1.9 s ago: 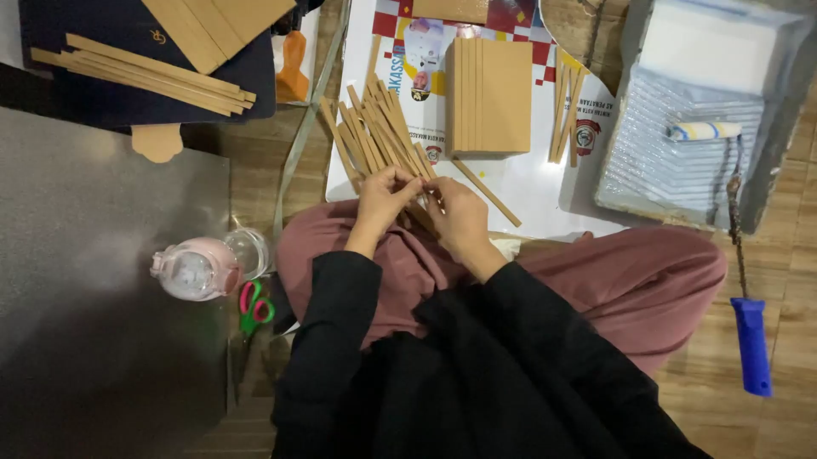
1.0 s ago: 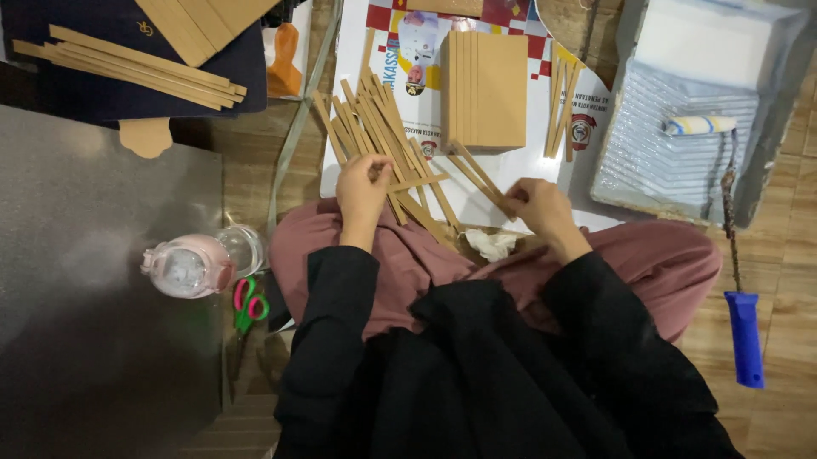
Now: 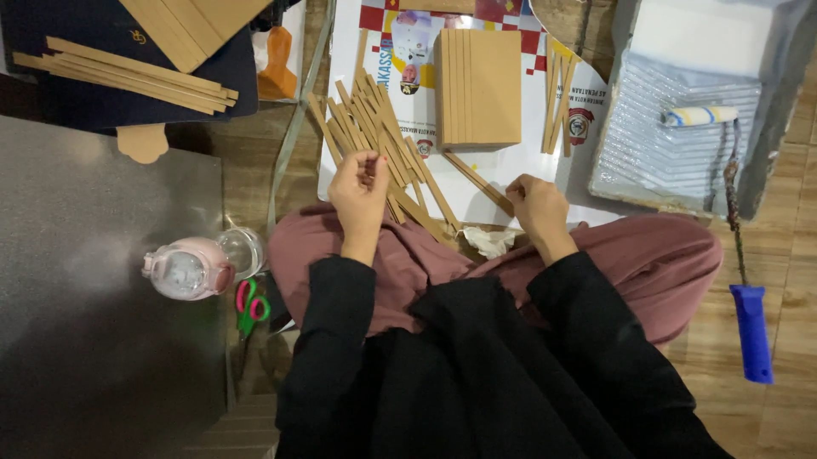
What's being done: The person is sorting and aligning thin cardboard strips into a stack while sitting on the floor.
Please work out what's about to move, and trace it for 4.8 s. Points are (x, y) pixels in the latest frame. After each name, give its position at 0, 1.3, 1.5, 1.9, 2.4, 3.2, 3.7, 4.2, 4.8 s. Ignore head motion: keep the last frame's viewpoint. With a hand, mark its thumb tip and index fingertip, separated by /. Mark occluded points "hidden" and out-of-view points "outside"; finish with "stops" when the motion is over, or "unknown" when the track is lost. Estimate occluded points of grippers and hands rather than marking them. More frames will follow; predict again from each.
short cardboard strip: (388, 198) hidden hidden (418, 192) (416, 187) hidden hidden (394, 192) (398, 190)
thin cardboard strip: hidden (419, 162) (421, 167) (417, 156) (410, 153) (414, 156) (406, 179) (556, 109) (556, 111)
left hand: (383, 158)/(379, 158) (396, 171)/(395, 139) (395, 166)/(389, 136) (425, 180)/(423, 179) (409, 174)/(413, 171) (404, 165)/(409, 167) (400, 161)/(401, 158) (369, 145)/(372, 135) (373, 144)/(375, 134)
right hand: (516, 197)/(513, 194) (447, 215)/(458, 207) (446, 214)/(456, 209) (426, 208)/(434, 201) (437, 198)/(433, 194) (425, 212)/(423, 208) (423, 227)/(423, 223) (551, 152)/(558, 147) (553, 151)/(556, 146)

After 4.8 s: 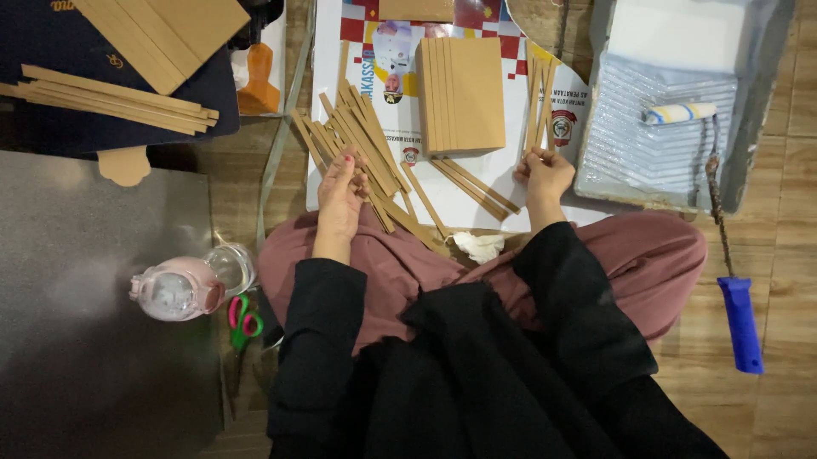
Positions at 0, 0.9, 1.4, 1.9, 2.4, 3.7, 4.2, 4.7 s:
short cardboard strip: (377, 204) (352, 213) (352, 213) (352, 213) (354, 210) (349, 214) (354, 215) (359, 214)
thin cardboard strip: (534, 115) (505, 110) stops
thin cardboard strip: hidden hidden hidden hidden hidden (385, 198) (385, 191) (459, 187)
thin cardboard strip: hidden hidden hidden (357, 139) (375, 142) (355, 149) stops
left hand: (348, 158)/(351, 148) (314, 179)/(307, 176) (315, 172)/(311, 167) (319, 171)/(314, 161) (347, 173)/(351, 166) (344, 170)/(346, 164) (375, 177)/(375, 173) (378, 179)/(376, 171)
right hand: (532, 155)/(536, 150) (373, 202)/(381, 179) (379, 180)/(383, 175) (378, 189)/(390, 189) (378, 194)/(390, 192) (396, 180)/(396, 174) (406, 214)/(409, 206) (505, 213)/(504, 209)

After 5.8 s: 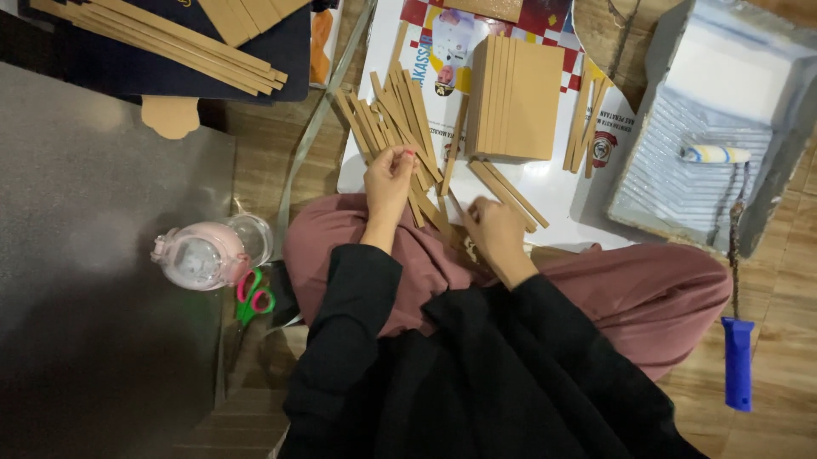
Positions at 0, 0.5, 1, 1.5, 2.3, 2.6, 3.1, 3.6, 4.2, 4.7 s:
thin cardboard strip: (454, 143) (444, 127) (435, 129) (451, 148) (493, 187) (486, 195) (484, 195) (481, 195) hidden hidden
left hand: (408, 156)/(416, 151) (413, 158)/(418, 152) (431, 159)/(428, 152) (411, 150)/(411, 147) (404, 147)/(409, 146) (406, 146)/(410, 148) (408, 147)/(412, 150) (407, 148)/(411, 149) (379, 138)/(378, 132) (375, 138)/(373, 132)
right hand: (465, 216)/(476, 216) (444, 177)/(454, 176) (436, 190)/(439, 188) (473, 191)/(474, 187) (518, 218)/(525, 208) (510, 224)/(515, 214) (514, 220)/(518, 214) (496, 224)/(507, 218) (492, 184)/(498, 178) (409, 121)/(419, 120)

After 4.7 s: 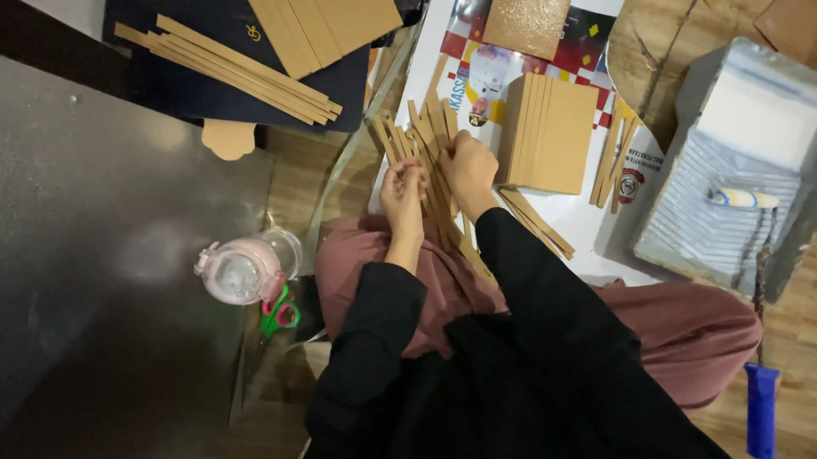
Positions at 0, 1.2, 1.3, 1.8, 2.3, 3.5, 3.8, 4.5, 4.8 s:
thin cardboard strip: (451, 131) (456, 137) (459, 138) (466, 157) (500, 185) (529, 218) hidden hidden hidden
left hand: (416, 170)/(414, 163) (456, 184)/(453, 176) (452, 181)/(452, 175) (457, 181)/(455, 173) (456, 187)/(452, 177) (459, 190)/(464, 182) (425, 174)/(427, 165) (442, 178)/(444, 168) (449, 182)/(447, 178)
right hand: (446, 153)/(457, 153) (460, 152)/(461, 149) (464, 153)/(463, 149) (470, 156)/(471, 152) (505, 197)/(508, 188) (532, 224)/(535, 220) (489, 201)/(496, 202) (474, 189)/(473, 185) (460, 197)/(459, 194)

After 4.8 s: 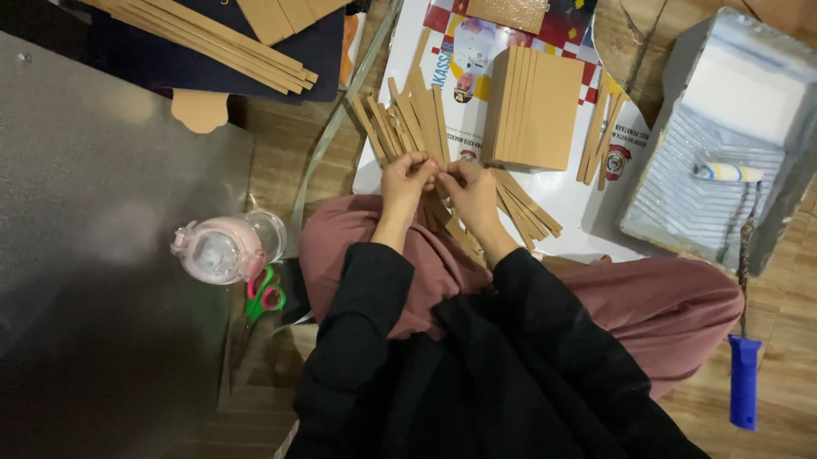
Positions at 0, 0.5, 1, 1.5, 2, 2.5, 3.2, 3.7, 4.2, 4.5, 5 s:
thin cardboard strip: (442, 134) (458, 153) (491, 191) hidden hidden hidden hidden hidden hidden hidden hidden
thin cardboard strip: hidden hidden hidden (427, 126) (430, 137) (435, 156) (521, 190) (518, 186) (518, 186) (518, 186) hidden
thin cardboard strip: hidden hidden hidden hidden hidden hidden (464, 204) (457, 204) (453, 184) (509, 201) (510, 199)
left hand: (431, 163)/(429, 159) (418, 153)/(420, 150) (401, 147)/(409, 144) (410, 152)/(416, 149) (425, 159)/(423, 150) (428, 163)/(426, 154) (397, 148)/(405, 141) (415, 154)/(421, 152) (453, 187)/(451, 184) (446, 180)/(443, 178) (446, 178)/(443, 176)
right hand: (442, 177)/(441, 174) (475, 194)/(477, 187) (504, 196)/(504, 191) (440, 161)/(448, 160) (439, 178)/(442, 170) (448, 189)/(447, 182) (545, 209)/(546, 202) (467, 229)/(477, 226) (463, 218)/(461, 213) (525, 194)/(537, 180) (519, 210)/(528, 192)

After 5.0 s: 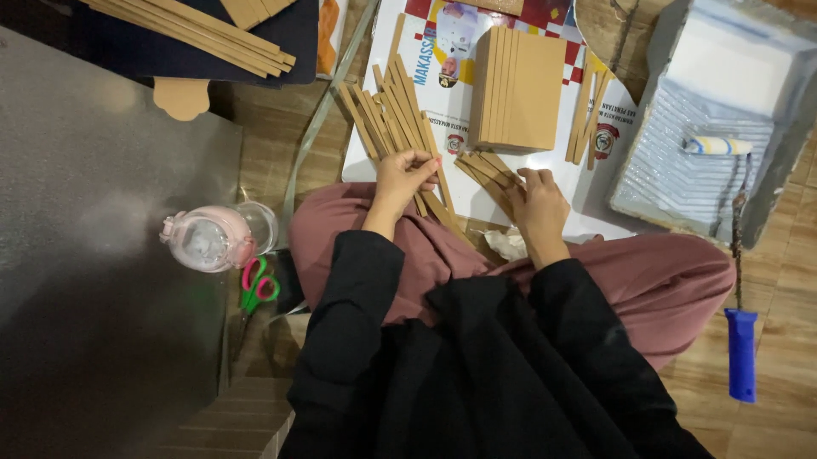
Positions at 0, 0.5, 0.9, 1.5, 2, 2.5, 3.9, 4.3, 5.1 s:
thin cardboard strip: (435, 157) (435, 157) (434, 143) (431, 142) (429, 142) (434, 168) (433, 146) (437, 146) (597, 128)
left hand: (436, 163)/(434, 161) (387, 142)/(384, 138) (397, 146)/(393, 143) (433, 159)/(422, 149) (432, 158)/(424, 149) (427, 158)/(422, 150) (420, 151)/(420, 142) stops
right hand: (512, 193)/(520, 175) (458, 190)/(463, 187) (444, 190)/(446, 186) (443, 190)/(445, 184) (439, 192)/(438, 190) (450, 184)/(439, 180) (439, 205)/(437, 192) (441, 205)/(440, 193) (571, 171)/(568, 174)

